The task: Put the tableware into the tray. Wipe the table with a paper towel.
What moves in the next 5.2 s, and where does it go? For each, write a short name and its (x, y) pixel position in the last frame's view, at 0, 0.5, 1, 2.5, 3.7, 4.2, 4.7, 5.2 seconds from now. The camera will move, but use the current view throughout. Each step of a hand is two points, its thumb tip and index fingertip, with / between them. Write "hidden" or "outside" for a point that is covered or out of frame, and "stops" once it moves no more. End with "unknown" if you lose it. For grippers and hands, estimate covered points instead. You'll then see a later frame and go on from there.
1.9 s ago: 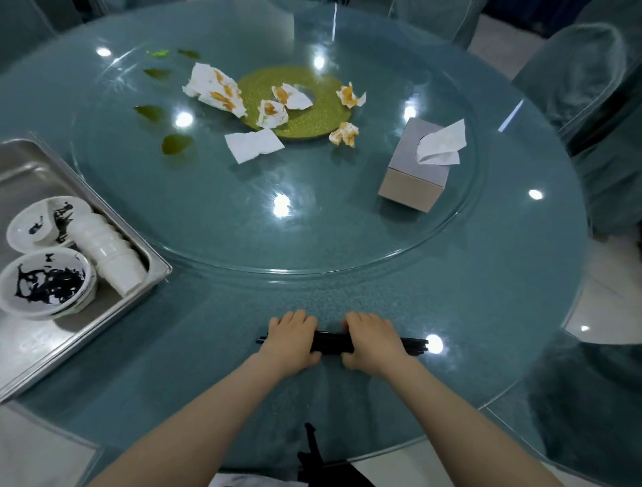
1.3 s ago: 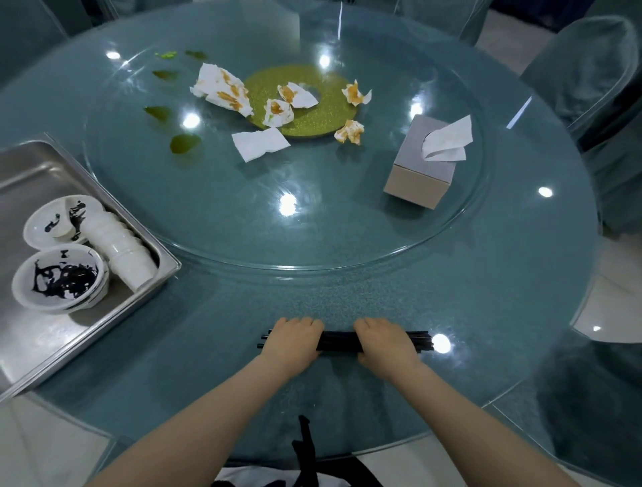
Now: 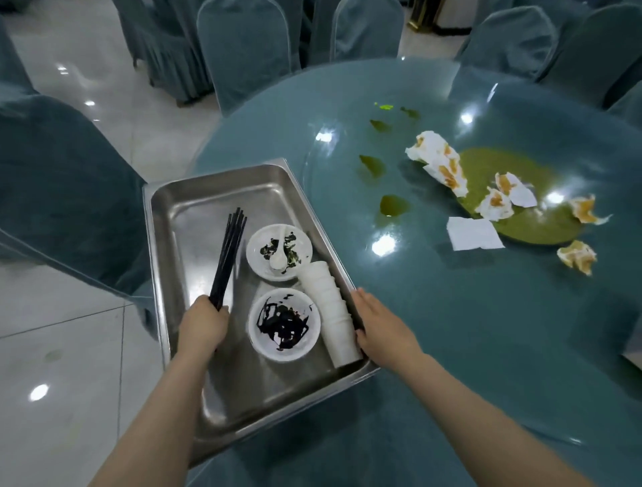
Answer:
bundle of black chopsticks: (223, 276) (237, 293) (232, 263) stops
large sauce-stained tissue: (439, 162) (439, 162) (439, 162) (439, 162) (442, 220) (444, 224) (441, 228) (448, 236)
flat white napkin: (473, 234) (473, 234) (473, 234) (544, 247) hidden hidden hidden hidden
small stained tissue: (495, 205) (495, 205) (495, 205) (495, 205) (525, 215) hidden hidden hidden
small stained tissue: (516, 189) (516, 189) (516, 189) (516, 189) (516, 189) (510, 199) (523, 218) (568, 265)
left hand: (222, 306)/(213, 308) (228, 300)/(227, 294) (292, 293)/(292, 266) (475, 237)/(476, 209) (471, 228)/(476, 209) (471, 224)/(476, 219) (465, 230)/(467, 226) (464, 227)/(469, 231)
right hand: (359, 323)/(354, 286) (375, 314)/(373, 292) (420, 346)/(412, 317) (567, 250)/(560, 239) (535, 215)/(534, 210) (527, 206)/(518, 198) (540, 228)/(531, 214) (589, 276)/(575, 266)

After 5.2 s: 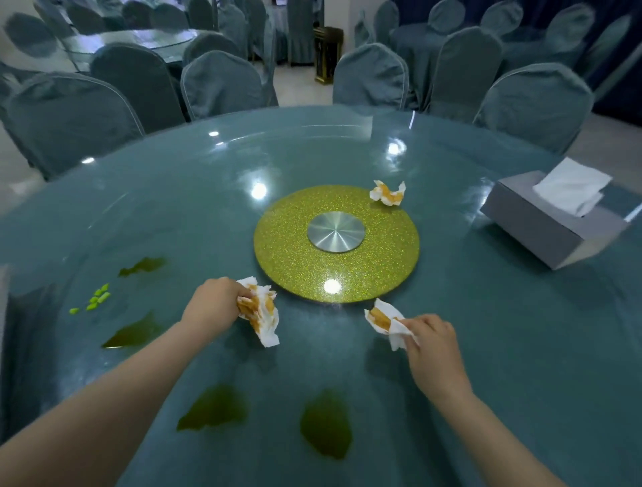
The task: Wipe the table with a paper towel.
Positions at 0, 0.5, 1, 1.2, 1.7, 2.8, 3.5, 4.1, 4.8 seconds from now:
large sauce-stained tissue: (258, 309) (285, 339) (252, 372) (229, 382) (169, 400) (214, 319) (165, 300) outside outside
small stained tissue: (389, 323) (493, 412) (445, 445) (397, 470) (274, 479) (381, 259) (308, 292) outside outside
crumpled orange-stained tissue: (387, 194) (387, 194) (387, 194) (387, 194) (387, 194) (371, 268) (277, 316) hidden hidden
glass turntable with gold center: (336, 232) (336, 232) (334, 234) (331, 234) (318, 237) (329, 233) stops
left hand: (238, 306)/(252, 307) (263, 337)/(279, 324) (222, 369)/(247, 358) (196, 380)/(217, 365) (123, 404)/(145, 409) (183, 309)/(210, 306) (111, 299)/(140, 289) outside outside
right hand: (414, 335)/(398, 323) (523, 450)/(511, 414) outside/(465, 436) outside/(417, 459) outside/(293, 461) (399, 269)/(391, 246) (302, 278)/(306, 283) outside outside

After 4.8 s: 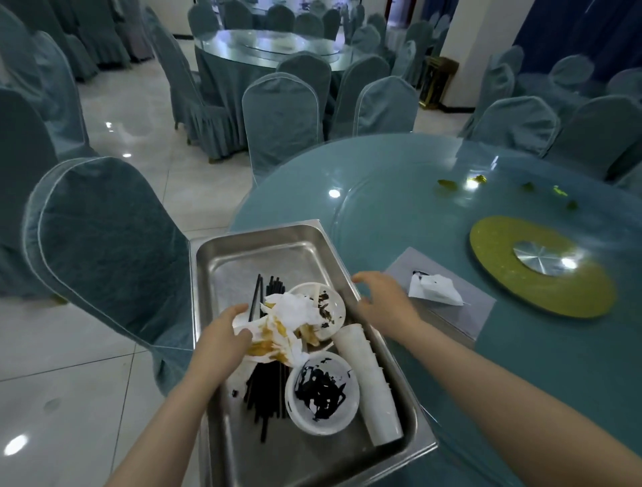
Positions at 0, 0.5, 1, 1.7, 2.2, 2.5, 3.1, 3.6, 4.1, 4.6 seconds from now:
large sauce-stained tissue: (269, 339) (275, 342) (249, 337) stops
glass turntable with gold center: (540, 258) (540, 258) (540, 258) (548, 259) (563, 266) (568, 268) (588, 273) (602, 275) (618, 277) (595, 270)
clean white paper towel: (435, 289) (416, 260) (496, 307) outside outside outside outside outside outside outside
left hand: (244, 328)/(247, 301) (261, 317)/(261, 288) (324, 306)/(330, 279) (429, 377)/(432, 345) (440, 406)/(446, 372) (436, 413)/(441, 379) (493, 422)/(496, 391) (545, 436)/(542, 405) (568, 432)/(557, 380) (569, 450)/(532, 366)
right hand: (363, 296)/(353, 277) (441, 270)/(427, 261) (504, 297)/(514, 295) outside outside/(591, 482) outside outside outside outside outside

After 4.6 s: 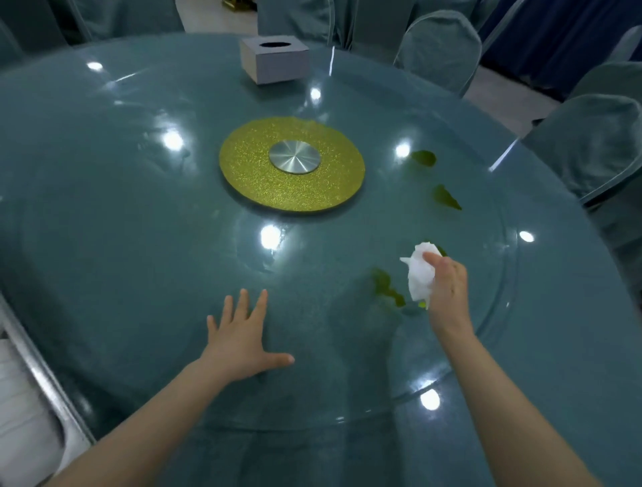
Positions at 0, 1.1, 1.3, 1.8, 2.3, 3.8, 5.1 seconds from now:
clean white paper towel: (421, 271) (292, 302) (332, 273) (288, 308) (351, 330) (74, 379) (303, 371)
green vegetable scraps: (422, 304) (422, 304) (422, 304) (422, 304) (327, 347) hidden outside
left hand: (292, 357)/(260, 285) (207, 369)/(197, 283) (207, 369)/(196, 283) (202, 367)/(194, 281) (202, 365)/(192, 280) outside (47, 405)/(58, 364)
right hand: (430, 259)/(422, 265) (318, 326)/(282, 308) (349, 287)/(325, 276) (312, 334)/(270, 312) (365, 334)/(342, 326) (103, 403)/(66, 403) (320, 391)/(306, 352)

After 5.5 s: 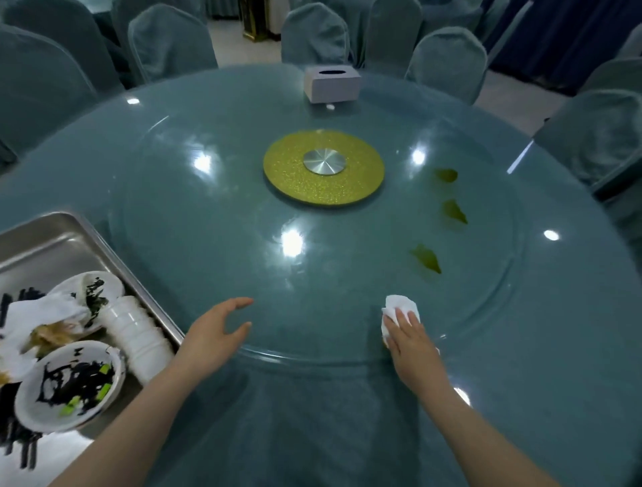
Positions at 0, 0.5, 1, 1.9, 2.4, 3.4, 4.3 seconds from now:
clean white paper towel: (399, 314) (361, 318) (389, 273) (326, 294) (283, 273) (392, 313) (329, 318)
left hand: (247, 325)/(251, 301) (247, 324)/(252, 305) (268, 326)/(257, 287) (233, 321)/(215, 268) (233, 324)/(216, 267) (256, 316)/(246, 262) (294, 338)/(268, 284)
right hand: (393, 334)/(385, 310) (376, 354)/(353, 338) (404, 299)/(391, 269) (352, 310)/(322, 298) (290, 293)/(278, 266) (405, 347)/(386, 313) (353, 346)/(325, 325)

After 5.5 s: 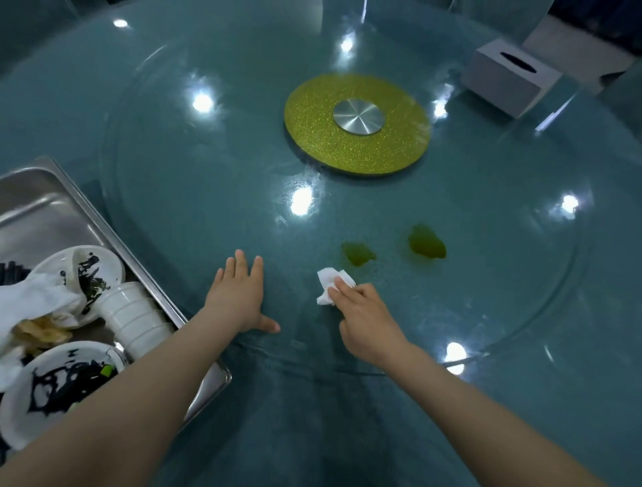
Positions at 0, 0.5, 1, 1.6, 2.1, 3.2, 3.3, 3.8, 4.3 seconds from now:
clean white paper towel: (334, 285) (338, 277) (336, 237) (348, 228) (356, 281) (349, 266) (352, 241) (345, 274) (350, 209)
left hand: (280, 326)/(255, 251) (280, 327)/(255, 251) (271, 325)/(249, 249) (267, 325)/(248, 249) (252, 320)/(240, 243) (322, 324)/(281, 249) (317, 323)/(279, 248) (291, 316)/(262, 239) (279, 311)/(254, 235)
right hand: (347, 316)/(328, 285) (356, 299)/(338, 280) (347, 254)/(332, 244) (360, 244)/(344, 232) (368, 303)/(354, 296) (355, 282)/(342, 272) (358, 253)/(344, 243) (347, 284)/(342, 279) (364, 226)/(342, 216)

